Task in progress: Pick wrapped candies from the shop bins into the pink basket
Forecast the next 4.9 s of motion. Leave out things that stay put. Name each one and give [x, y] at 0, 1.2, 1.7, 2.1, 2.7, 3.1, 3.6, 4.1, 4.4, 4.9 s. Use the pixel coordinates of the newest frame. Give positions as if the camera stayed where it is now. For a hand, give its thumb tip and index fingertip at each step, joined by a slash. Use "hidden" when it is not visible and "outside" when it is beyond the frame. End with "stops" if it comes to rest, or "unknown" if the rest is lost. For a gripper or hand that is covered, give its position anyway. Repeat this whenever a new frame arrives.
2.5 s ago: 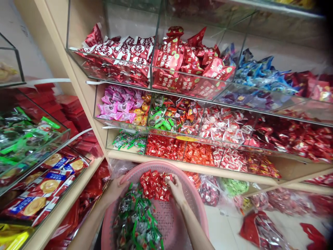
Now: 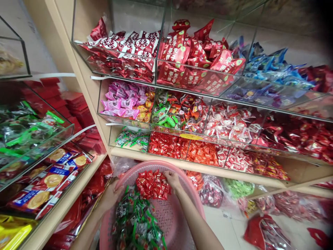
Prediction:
red wrapped candy: hidden hidden [166, 144] [171, 151] [148, 189] [159, 180] [169, 181] [168, 181] [166, 177] [160, 180]
left hand: [125, 186]/[125, 179] [122, 190]/[121, 182] [122, 189]/[122, 181] [121, 186]/[120, 177] [149, 184]/[149, 185] [148, 173]/[147, 174] [156, 169]/[156, 169] [151, 171]/[152, 170] [139, 165]/[140, 164] [137, 169]/[134, 168]
right hand: [163, 171]/[163, 175] [166, 151]/[164, 143] [166, 147]/[164, 143] [169, 150]/[169, 146] [152, 187]/[150, 186] [162, 178]/[161, 177] [173, 175]/[173, 177] [170, 176]/[171, 178] [165, 170]/[167, 171] [158, 179]/[158, 180]

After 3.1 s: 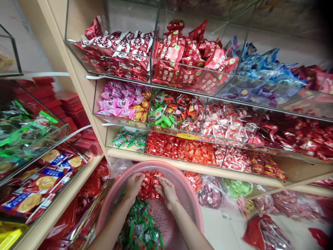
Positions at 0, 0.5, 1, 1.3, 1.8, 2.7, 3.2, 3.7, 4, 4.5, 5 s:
pink plastic basket: [150, 213] [150, 213] [150, 213] [149, 214] [151, 215] [151, 214] [153, 207] [154, 203] [154, 204] [153, 206] [153, 207]
red wrapped candy: [156, 181] [167, 182] [165, 181] [163, 178] [157, 181] hidden hidden hidden hidden hidden hidden
left hand: [145, 174]/[144, 175] [154, 170]/[154, 170] [148, 172]/[149, 170] [136, 166]/[137, 165] [134, 170]/[131, 169] stops
right hand: [159, 178]/[158, 178] [170, 176]/[171, 177] [168, 177]/[169, 178] [163, 171]/[164, 172] [155, 180]/[155, 181] [169, 151]/[168, 148] [165, 131]/[169, 128] [162, 137]/[166, 134] [160, 143]/[164, 136] [159, 151]/[159, 145] [163, 145]/[160, 138]

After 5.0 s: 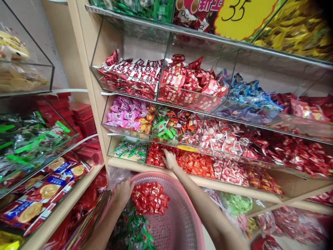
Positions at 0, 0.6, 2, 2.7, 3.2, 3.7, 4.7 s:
pink plastic basket: [153, 222] [152, 221] [151, 228] stops
red wrapped candy: hidden [162, 153] [154, 184] [154, 187] [157, 184] [154, 186] [153, 184]
right hand: [164, 156]/[161, 148] [161, 154]/[159, 150] [152, 187]/[153, 184] [153, 190]/[153, 184] [158, 189]/[156, 183] [154, 191]/[152, 187] [153, 182]/[152, 181]

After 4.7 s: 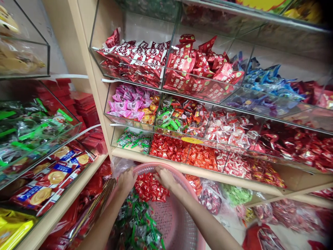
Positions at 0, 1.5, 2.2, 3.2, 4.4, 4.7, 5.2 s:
red wrapped candy: [156, 174] [155, 165] [158, 171] [153, 173] hidden hidden hidden
right hand: [156, 172]/[155, 171] [156, 162]/[156, 164] [154, 170]/[158, 173] [154, 174]/[152, 167] [142, 184]/[141, 179] [146, 176]/[145, 172] [167, 155]/[173, 149]

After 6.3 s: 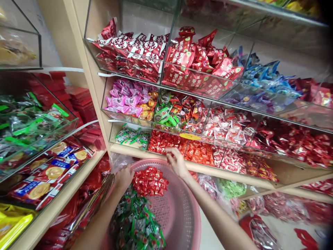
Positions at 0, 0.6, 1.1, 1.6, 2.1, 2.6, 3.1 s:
red wrapped candy: [168, 154] [156, 199] [157, 202] [155, 203] [155, 193] [153, 193] [155, 191]
right hand: [168, 155]/[164, 151] [152, 196]/[156, 196] [154, 194]/[156, 196] [155, 195]/[158, 197] [156, 190]/[159, 188] [154, 190]/[156, 187] [151, 193]/[153, 191]

